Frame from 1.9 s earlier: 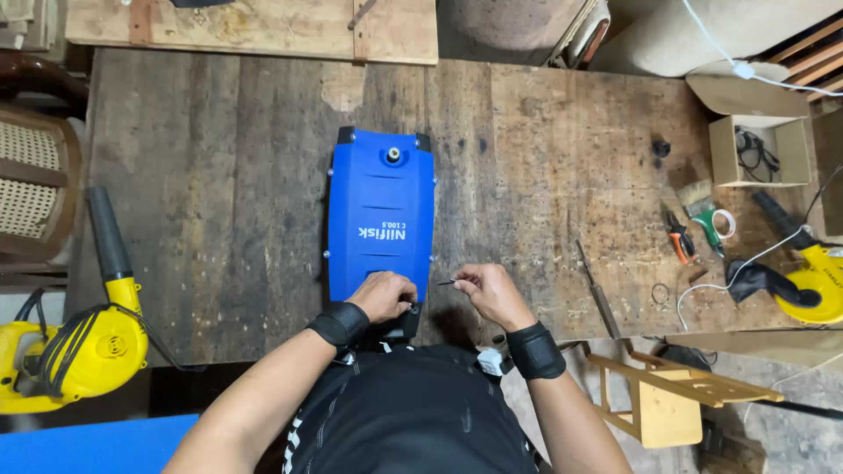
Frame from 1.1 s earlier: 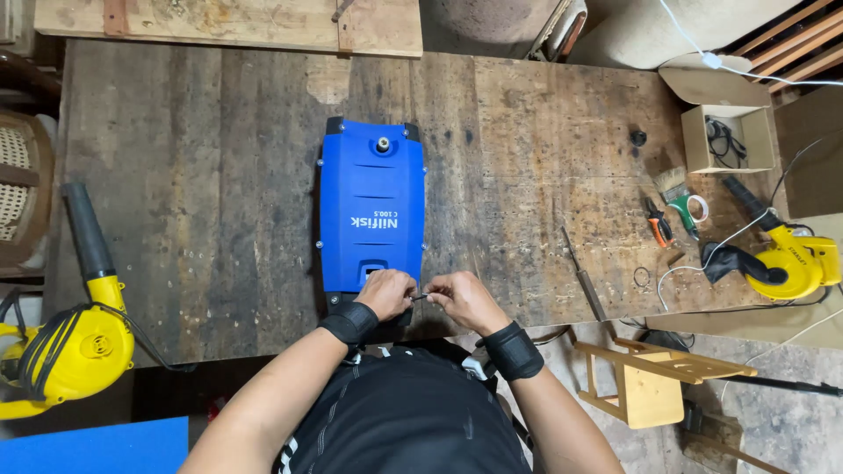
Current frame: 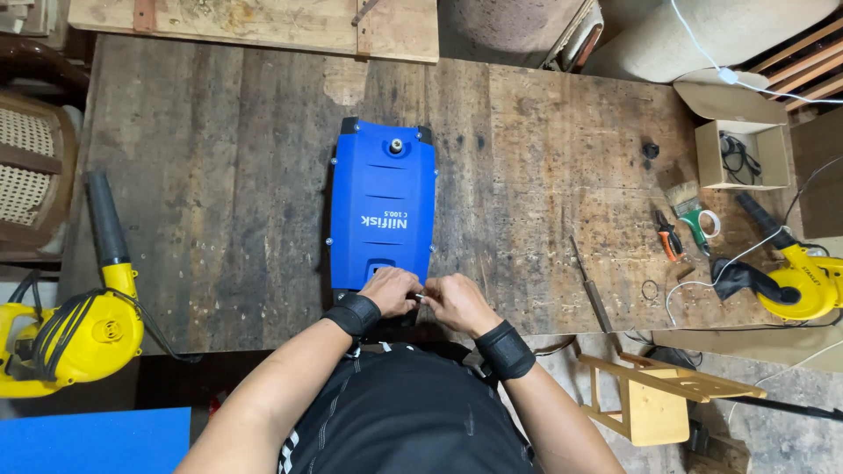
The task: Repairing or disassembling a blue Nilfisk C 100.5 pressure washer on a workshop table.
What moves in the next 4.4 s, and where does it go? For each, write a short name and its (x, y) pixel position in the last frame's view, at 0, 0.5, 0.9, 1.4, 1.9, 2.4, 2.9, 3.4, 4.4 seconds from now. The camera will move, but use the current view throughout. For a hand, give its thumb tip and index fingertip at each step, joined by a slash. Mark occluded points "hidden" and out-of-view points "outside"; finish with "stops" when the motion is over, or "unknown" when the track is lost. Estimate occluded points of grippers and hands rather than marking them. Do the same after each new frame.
right hand: (424, 299)/(427, 294) (423, 299)/(419, 292) (425, 306)/(422, 296) (419, 303)/(429, 297) (417, 304)/(428, 299) (425, 314)/(418, 306) (424, 315)/(424, 309) (416, 315)/(421, 307) (415, 316)/(418, 306)

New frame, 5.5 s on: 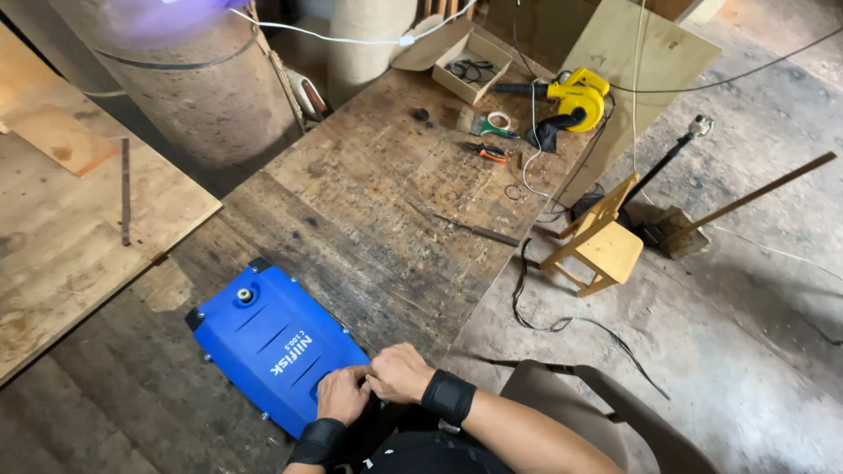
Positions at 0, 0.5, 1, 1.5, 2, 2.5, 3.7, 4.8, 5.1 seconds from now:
right hand: (371, 380)/(381, 379) (371, 386)/(359, 378) (367, 384)/(374, 375) (369, 374)/(382, 370) (375, 379)/(389, 367) (387, 379)/(376, 379) (376, 377)/(382, 368) stops

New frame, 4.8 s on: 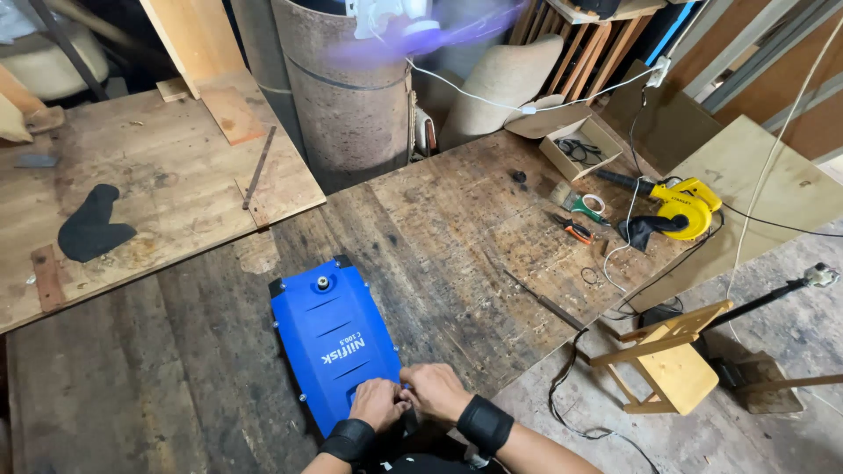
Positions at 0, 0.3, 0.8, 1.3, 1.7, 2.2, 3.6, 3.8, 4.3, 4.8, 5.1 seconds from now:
right hand: (403, 395)/(409, 386) (408, 393)/(410, 390) (405, 394)/(402, 388) (406, 390)/(404, 384) (403, 402)/(408, 393) (397, 398)/(401, 398) (397, 396)/(409, 395) (394, 393)/(406, 396) (390, 397)/(392, 397) stops

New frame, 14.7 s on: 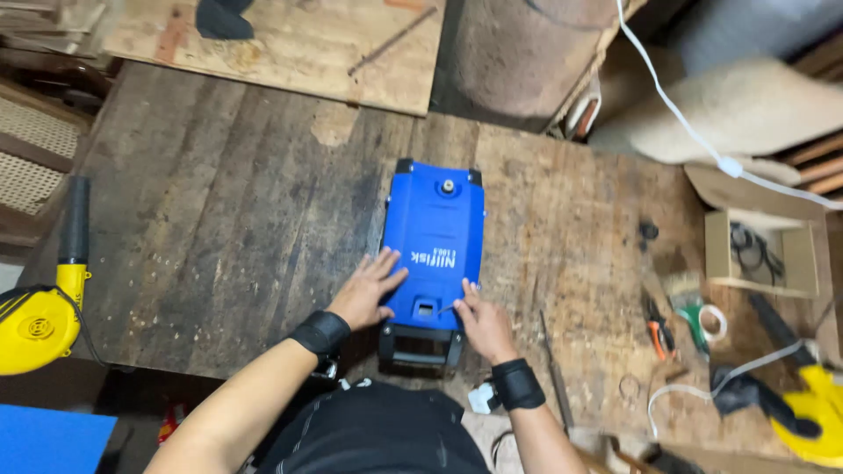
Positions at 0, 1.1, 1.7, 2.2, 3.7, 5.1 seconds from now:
small black hex key: (448, 308) (400, 326) (397, 321) (395, 320) hidden hidden
left hand: (387, 324)/(407, 276) (387, 324)/(424, 297) (388, 322)/(399, 322) (390, 321)/(399, 321) (385, 337)/(387, 334) (395, 336)/(414, 321)
right hand: (457, 305)/(460, 301) (405, 333)/(406, 323) (403, 328)/(406, 322) (403, 328)/(404, 321) (391, 339)/(398, 339) (395, 335)/(400, 330)

